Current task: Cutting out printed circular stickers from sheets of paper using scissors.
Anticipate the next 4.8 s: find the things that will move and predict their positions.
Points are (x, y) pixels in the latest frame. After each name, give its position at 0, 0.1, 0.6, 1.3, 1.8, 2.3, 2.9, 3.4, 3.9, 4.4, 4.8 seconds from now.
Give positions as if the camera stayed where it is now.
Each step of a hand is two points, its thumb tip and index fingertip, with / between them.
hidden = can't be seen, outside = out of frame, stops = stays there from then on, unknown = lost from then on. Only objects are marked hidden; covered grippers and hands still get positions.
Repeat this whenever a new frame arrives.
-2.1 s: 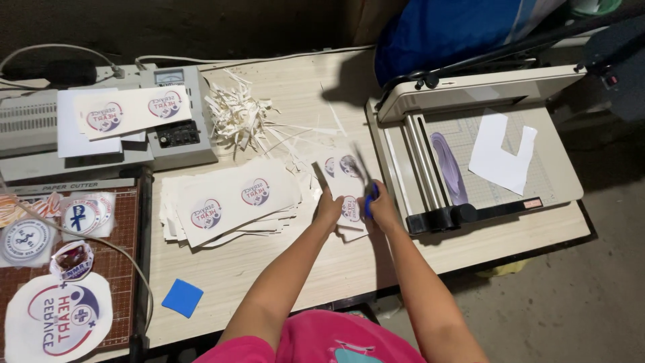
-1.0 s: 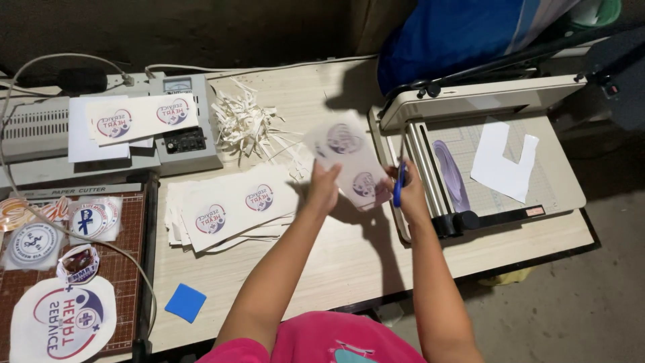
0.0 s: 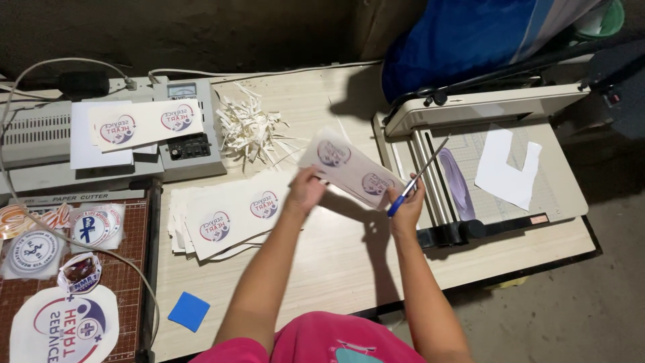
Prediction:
blue-handled scissors: (415, 179) (419, 187) (416, 197) (402, 203) (403, 202) (416, 215) (397, 210) (390, 201) (366, 193) (267, 187) (265, 193)
stack of trimmed sticker sheets: (351, 169) (357, 181) (357, 192) (358, 200) (359, 201) (369, 196) (351, 187) stops
left hand: (322, 167)/(322, 157) (312, 169)/(312, 160) (327, 188)/(330, 168) (324, 195)/(334, 179) (324, 195)/(331, 175) (345, 171)/(340, 149) (359, 241)/(349, 204) unknown
right hand: (388, 189)/(413, 175) (396, 193)/(420, 180) (392, 203)/(419, 194) (387, 212)/(406, 198) (388, 211)/(408, 197) (395, 221)/(418, 213) (379, 215)/(400, 212) (377, 212)/(397, 202) (354, 208)/(369, 192) (263, 207)/(271, 186) (260, 213)/(269, 191)

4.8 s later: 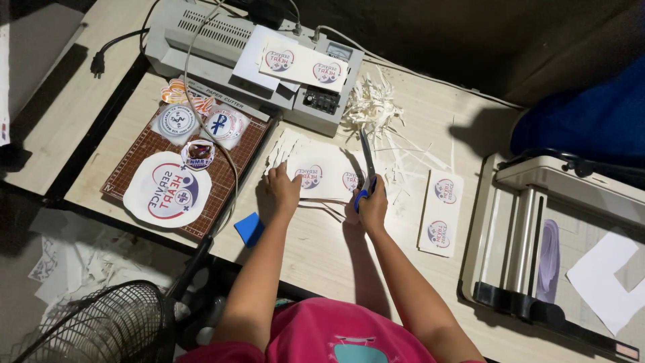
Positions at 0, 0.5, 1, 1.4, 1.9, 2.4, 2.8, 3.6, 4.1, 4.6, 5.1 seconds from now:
blue-handled scissors: (370, 174) (384, 172) (450, 171) (444, 199) (432, 206) (431, 202) (429, 198) (450, 181) (466, 174) (406, 227) (400, 219)
sheet with two printed logos: (329, 176) (333, 174) (372, 157) (377, 148) (384, 148) (387, 152) (386, 158) (385, 194) (409, 168) (387, 128) (401, 128)
left hand: (300, 177)/(285, 163) (300, 170)/(300, 165) (338, 179)/(348, 173) (372, 158)/(377, 158) (378, 155)/(382, 158) (379, 158)/(384, 166) (377, 165)/(381, 174) (375, 197)/(371, 205) (392, 184)/(392, 182) (367, 147)/(356, 158) (378, 147)/(368, 155)
right hand: (356, 190)/(374, 175) (366, 185)/(387, 172) (421, 181)/(440, 167) (431, 215)/(437, 189) (424, 234)/(417, 200) (412, 217)/(414, 202) (415, 213)/(413, 199) (428, 198)/(437, 179) (435, 183)/(451, 168) (404, 256)/(392, 222) (386, 237)/(384, 222)

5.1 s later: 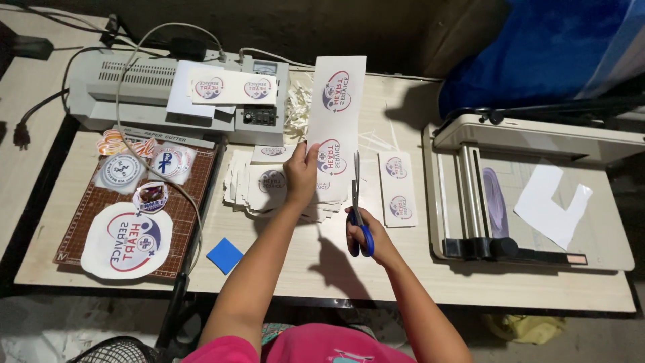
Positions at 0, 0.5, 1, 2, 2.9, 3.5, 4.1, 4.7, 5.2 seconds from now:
blue-handled scissors: (357, 206) (367, 197) (382, 193) (388, 195) (387, 130) (356, 181) (351, 183) (368, 175) (377, 162)
sheet with two printed logos: (335, 123) (351, 135) (366, 147) (366, 165) (318, 138) (298, 136) (309, 143) (326, 149) (332, 171)
left hand: (317, 146)/(312, 155) (331, 154)/(326, 163) (344, 167)/(345, 169) (349, 184)/(349, 184) (335, 171)/(343, 171) (318, 145)/(320, 157) (325, 149)/(319, 176) (341, 159)/(334, 186) (328, 198)/(324, 203)
right hand: (347, 225)/(345, 213) (355, 215)/(353, 202) (362, 204)/(364, 192) (373, 185)/(372, 169) (364, 141)/(374, 128) (348, 201)/(347, 181) (338, 201)/(343, 189) (358, 190)/(358, 180) (362, 182)/(364, 164)

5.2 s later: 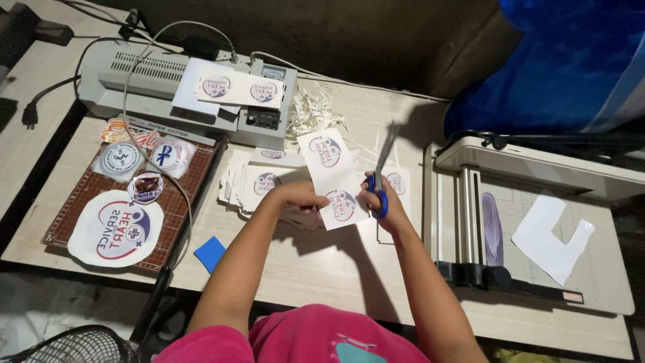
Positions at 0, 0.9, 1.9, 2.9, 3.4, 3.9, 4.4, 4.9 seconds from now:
blue-handled scissors: (379, 173) (350, 216) (366, 207) (376, 191) (375, 192) (422, 195) (421, 194) (408, 195)
sheet with two printed logos: (334, 178) (330, 143) (350, 161) (354, 179) (341, 187) (396, 204) stops
sheet with two printed logos: (277, 157) (277, 157) (277, 157) (277, 157) (277, 157) (277, 157) (277, 157) (320, 148)
left hand: (327, 205)/(323, 209) (318, 145)/(314, 150) (339, 161)/(337, 164) (345, 179)/(346, 178) (328, 183)/(332, 185) (387, 210)/(376, 189) (340, 176)/(325, 164) (326, 183)/(323, 174)
right hand: (362, 193)/(366, 175) (345, 239)/(340, 221) (352, 215)/(353, 207) (363, 195)/(364, 184) (371, 196)/(361, 196) (415, 203)/(424, 195) (417, 210)/(426, 193) (410, 210)/(415, 189)

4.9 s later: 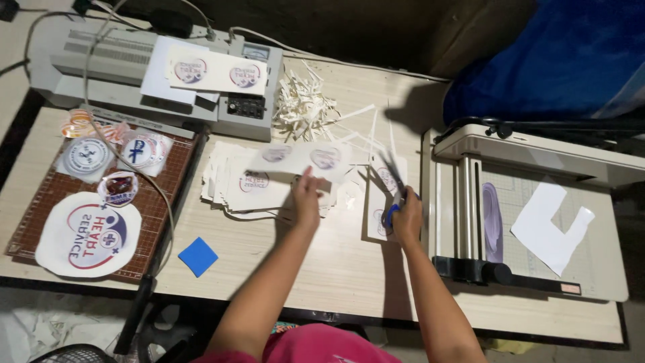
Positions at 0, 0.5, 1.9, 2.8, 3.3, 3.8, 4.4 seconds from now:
blue-handled scissors: (399, 192) (396, 160) (347, 213) (347, 205) (351, 199) (358, 189) (376, 142)
sheet with two printed logos: (299, 159) (326, 171) (284, 163) (289, 164) (293, 162) (298, 160) (328, 184)
left hand: (311, 180)/(309, 169) (319, 197)/(325, 190) (298, 171)/(302, 168) (300, 170)/(302, 166) (305, 167)/(308, 167) (309, 166)/(312, 168) (325, 197)/(327, 192)
right hand: (401, 207)/(406, 185) (370, 179)/(385, 159) (330, 237)/(336, 215) (342, 229)/(337, 199) (336, 218)/(341, 199) (343, 204)/(346, 189) (349, 167)/(359, 146)

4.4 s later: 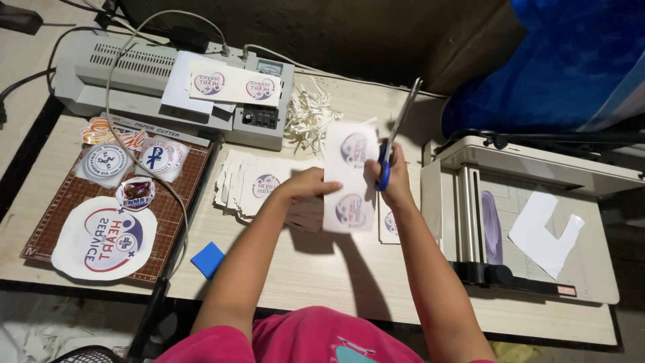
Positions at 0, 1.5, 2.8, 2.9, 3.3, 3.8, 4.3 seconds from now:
blue-handled scissors: (391, 141) (366, 202) (388, 200) (388, 200) (391, 189) (385, 176) (411, 156)
sheet with two printed logos: (351, 177) (351, 131) (373, 158) (373, 158) (372, 164) (357, 170) (343, 196)
left hand: (342, 194)/(342, 190) (329, 144)/(318, 157) (351, 171)/(351, 174) (351, 172)/(352, 175) (351, 176)/(345, 182) (336, 171)/(331, 178) (323, 183)/(328, 183)
right hand: (366, 164)/(375, 145) (357, 224)/(352, 206) (371, 192)/(373, 175) (369, 194)/(371, 176) (385, 178)/(376, 167) (378, 184)/(372, 179) (387, 177)/(396, 153)

